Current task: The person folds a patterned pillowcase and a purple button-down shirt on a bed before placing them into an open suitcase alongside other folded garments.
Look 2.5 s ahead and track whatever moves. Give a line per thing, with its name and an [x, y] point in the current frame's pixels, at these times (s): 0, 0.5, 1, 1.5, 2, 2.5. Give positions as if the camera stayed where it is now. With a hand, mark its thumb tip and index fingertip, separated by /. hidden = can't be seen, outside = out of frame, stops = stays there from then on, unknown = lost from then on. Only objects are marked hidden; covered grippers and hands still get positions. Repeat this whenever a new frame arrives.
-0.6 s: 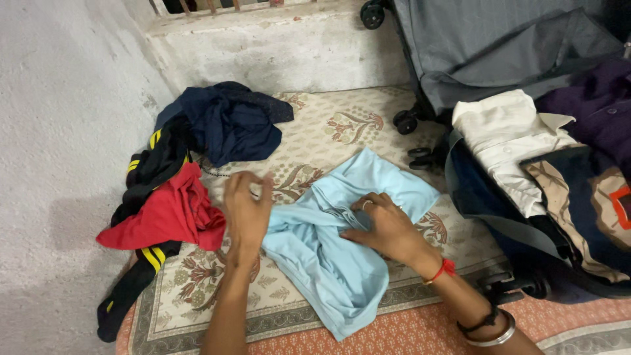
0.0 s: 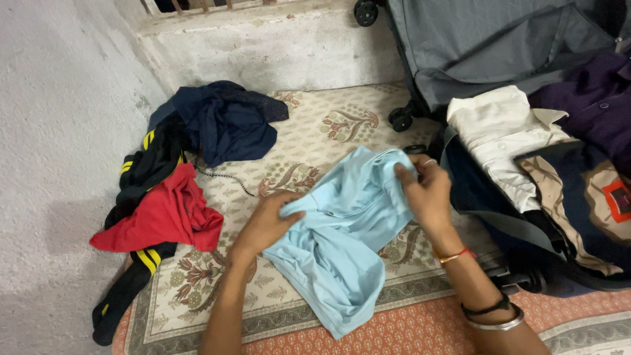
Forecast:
left hand: [302, 214]/[301, 198] [300, 199]/[290, 185] [380, 204]/[353, 185] [387, 179]/[375, 172] [333, 173]/[343, 176] [328, 179]/[318, 177]
right hand: [399, 166]/[403, 160] [430, 152]/[433, 148] [420, 154]/[424, 148] [420, 156]/[424, 149] [377, 188]/[373, 173] [349, 232]/[346, 218]

